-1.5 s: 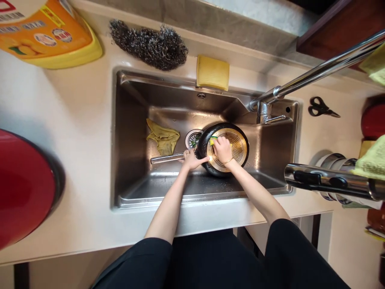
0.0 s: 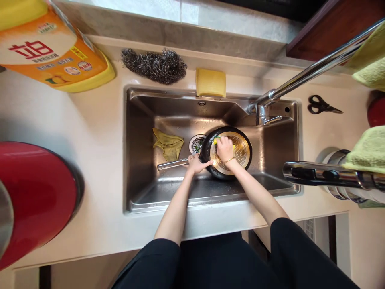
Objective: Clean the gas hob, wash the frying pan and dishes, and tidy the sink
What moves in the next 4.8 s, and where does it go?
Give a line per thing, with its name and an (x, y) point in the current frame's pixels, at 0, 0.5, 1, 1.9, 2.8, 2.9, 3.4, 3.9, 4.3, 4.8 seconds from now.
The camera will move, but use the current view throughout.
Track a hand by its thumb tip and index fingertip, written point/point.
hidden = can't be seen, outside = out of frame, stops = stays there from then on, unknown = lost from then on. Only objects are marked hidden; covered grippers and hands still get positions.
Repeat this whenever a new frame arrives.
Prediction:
yellow and green sponge: (217, 142) (217, 142) (221, 165) (216, 149) (240, 140) (236, 142) (231, 143) (232, 135) (220, 139) (232, 135)
left hand: (213, 162)/(199, 154) (212, 162)/(199, 154) (212, 163)/(200, 153) (211, 164)/(200, 152) (223, 154)/(205, 136) stops
right hand: (220, 141)/(217, 139) (221, 141)/(218, 139) (220, 167)/(217, 165) (216, 155)/(214, 153) (240, 142)/(236, 140) (239, 143)/(235, 141) (236, 142)/(232, 140) (232, 137)/(229, 135) (225, 139)/(221, 138) (230, 136)/(226, 135)

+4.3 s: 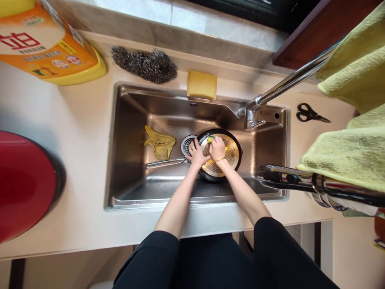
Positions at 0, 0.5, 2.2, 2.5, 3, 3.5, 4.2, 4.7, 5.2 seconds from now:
yellow and green sponge: (211, 140) (222, 138) hidden (229, 151) (215, 140) (213, 148) (219, 145) (213, 149) (217, 146)

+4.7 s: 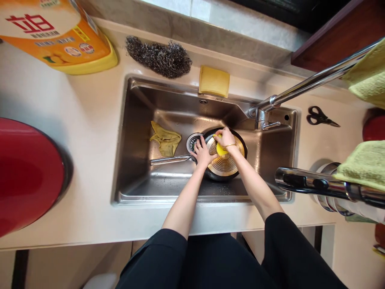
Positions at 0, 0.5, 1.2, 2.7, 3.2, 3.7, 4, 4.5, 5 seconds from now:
yellow and green sponge: (221, 148) (225, 145) (228, 144) (241, 160) (255, 168) stops
steel wool scourer: (160, 57) (160, 57) (160, 57) (160, 57) (160, 57) (166, 64) (230, 133) (224, 147) (224, 143)
right hand: (218, 135)/(219, 134) (216, 136)/(217, 136) (218, 133)/(219, 134) (236, 153)/(236, 151) (224, 142)/(225, 128) (170, 84)/(167, 63) (230, 139)/(230, 133) (222, 153)/(217, 143) (223, 147)/(216, 136)

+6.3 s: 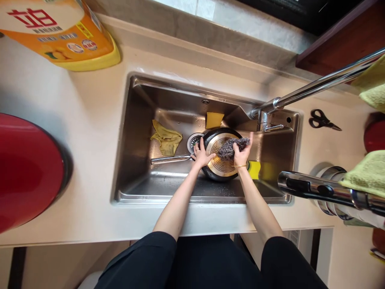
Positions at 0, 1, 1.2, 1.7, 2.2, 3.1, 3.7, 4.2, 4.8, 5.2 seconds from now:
steel wool scourer: (233, 147) (222, 155) (228, 145) (230, 139) (226, 142) (224, 149) (239, 155) (240, 146) (222, 169) (215, 166)
right hand: (235, 148)/(236, 136) (224, 153)/(222, 147) (223, 150)/(221, 145) (223, 146)/(223, 137) (219, 150)/(220, 144) (223, 154)/(224, 148) (233, 156)/(234, 151) (235, 151)/(238, 146) (224, 173)/(221, 172) (218, 174)/(215, 172)

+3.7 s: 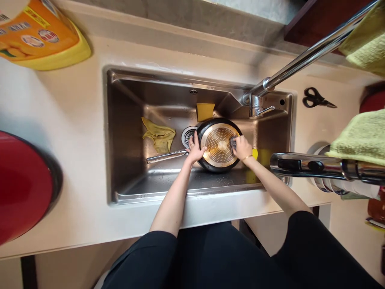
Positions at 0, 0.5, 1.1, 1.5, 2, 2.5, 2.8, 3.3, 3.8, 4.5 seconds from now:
steel wool scourer: (235, 144) (235, 135) (219, 159) (212, 158) (210, 159) (211, 158) (210, 154) (212, 159) (211, 158) (243, 136)
left hand: (206, 148)/(195, 132) (206, 147)/(195, 131) (207, 147)/(196, 131) (207, 147)/(196, 132) (206, 145)/(196, 131) (204, 157)/(193, 135) (204, 160)/(191, 137) (205, 160)/(192, 138) (205, 160)/(192, 138) (212, 155)/(197, 131)
right hand: (228, 146)/(229, 140) (230, 140)/(232, 135) (222, 164)/(219, 162) (215, 165)/(212, 163) (211, 162)/(210, 158) (210, 159)/(209, 155) (207, 155)/(208, 151) (208, 157)/(209, 153) (207, 155)/(208, 151) (239, 132)/(244, 129)

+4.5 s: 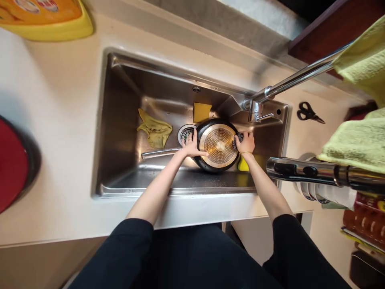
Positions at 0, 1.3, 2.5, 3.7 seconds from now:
steel wool scourer: (239, 140) (207, 163) (195, 137) (233, 133)
left hand: (207, 156)/(194, 130) (185, 159)/(190, 140) (179, 150)/(186, 144) (179, 150)/(184, 144)
right hand: (236, 136)/(240, 134) (208, 168)/(199, 169) (192, 143)/(191, 141) (232, 127)/(236, 126)

